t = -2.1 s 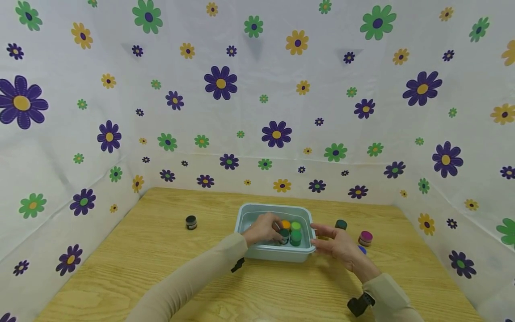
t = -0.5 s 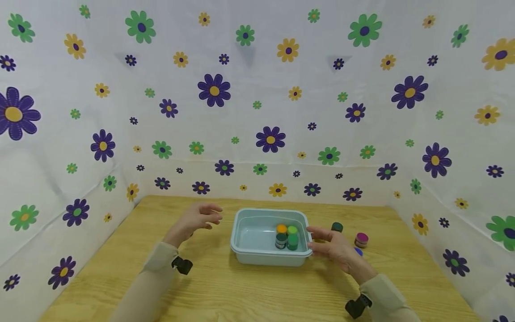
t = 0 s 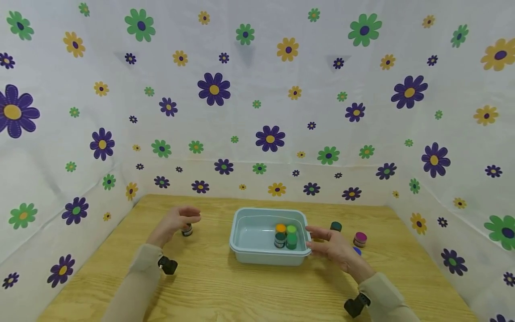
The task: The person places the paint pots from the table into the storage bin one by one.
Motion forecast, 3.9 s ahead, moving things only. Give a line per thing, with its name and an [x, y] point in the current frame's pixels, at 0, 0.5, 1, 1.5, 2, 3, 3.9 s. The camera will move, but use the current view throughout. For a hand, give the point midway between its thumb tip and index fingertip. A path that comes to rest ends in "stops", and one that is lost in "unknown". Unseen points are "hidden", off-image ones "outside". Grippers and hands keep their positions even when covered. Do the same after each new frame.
black-lidded paint pot: [187, 230] [187, 230] [186, 228] [191, 224] [202, 216] [228, 211] [253, 214]
left hand: [203, 213] [195, 216] [195, 225] [199, 220] [209, 214] [234, 210] [259, 213]

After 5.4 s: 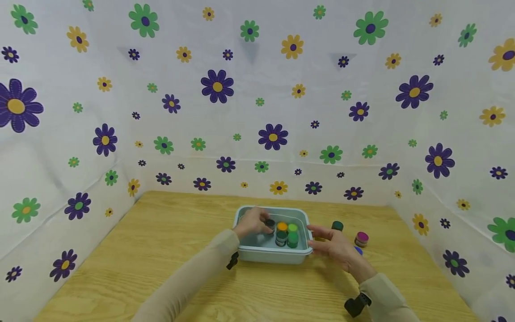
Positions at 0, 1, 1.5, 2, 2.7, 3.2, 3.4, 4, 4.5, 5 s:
left hand: [273, 223] [272, 228] [273, 225] [273, 223] [272, 215] [254, 214] [248, 217] [241, 221] stops
right hand: [308, 231] [308, 232] [308, 231] [308, 231] [308, 231] [312, 231] [319, 230] [330, 233] [333, 245] [333, 249]

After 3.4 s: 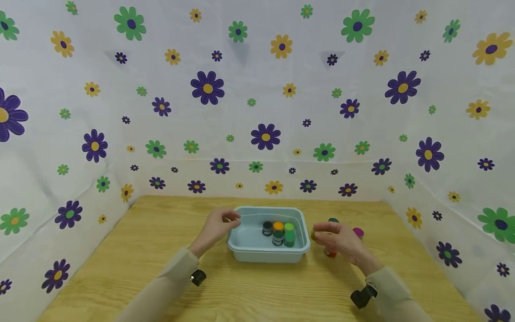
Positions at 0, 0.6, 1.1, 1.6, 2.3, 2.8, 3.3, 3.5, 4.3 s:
red-lidded paint pot: [331, 253] [331, 253] [331, 253] [331, 248] [326, 239] [321, 229] [309, 222] [303, 221] [277, 222]
right hand: [314, 228] [325, 231] [328, 243] [329, 246] [323, 236] [319, 227] [306, 218] [300, 217] [274, 220]

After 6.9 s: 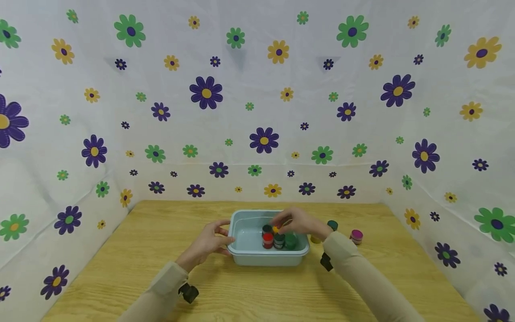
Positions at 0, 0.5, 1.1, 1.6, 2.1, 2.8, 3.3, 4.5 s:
blue-lidded paint pot: [350, 252] [350, 252] [350, 252] [350, 252] [350, 251] [343, 246] [328, 237] [278, 220]
right hand: [276, 226] [297, 217] [321, 224] [340, 235] [347, 248] [339, 243] [325, 234] [275, 217]

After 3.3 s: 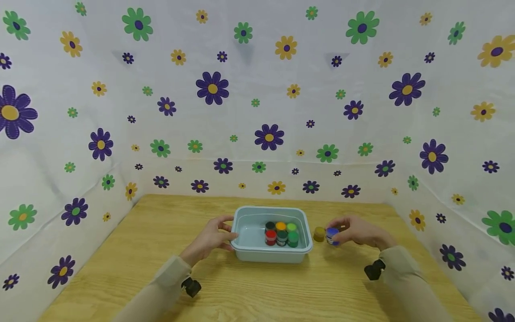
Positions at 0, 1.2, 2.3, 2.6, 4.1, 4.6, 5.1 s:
blue-lidded paint pot: [332, 236] [282, 218] [263, 222] [257, 222] [259, 228] stops
right hand: [328, 232] [279, 214] [260, 218] [255, 219] [258, 223] [262, 218] [274, 216]

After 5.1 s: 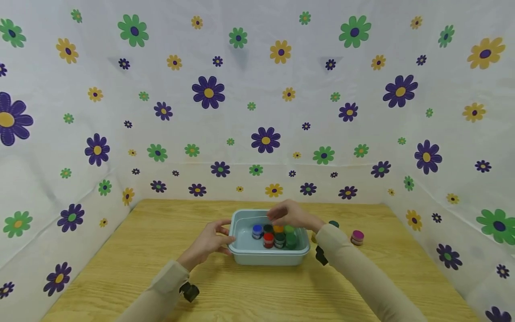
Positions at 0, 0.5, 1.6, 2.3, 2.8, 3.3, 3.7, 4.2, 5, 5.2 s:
mustard yellow paint pot: [315, 239] [315, 239] [315, 239] [315, 235] [315, 232] [313, 221] [310, 217] [294, 221] [267, 235] [262, 236]
right hand: [271, 218] [294, 211] [312, 229] [313, 232] [312, 228] [309, 217] [305, 215] [291, 218] [265, 231] [262, 231]

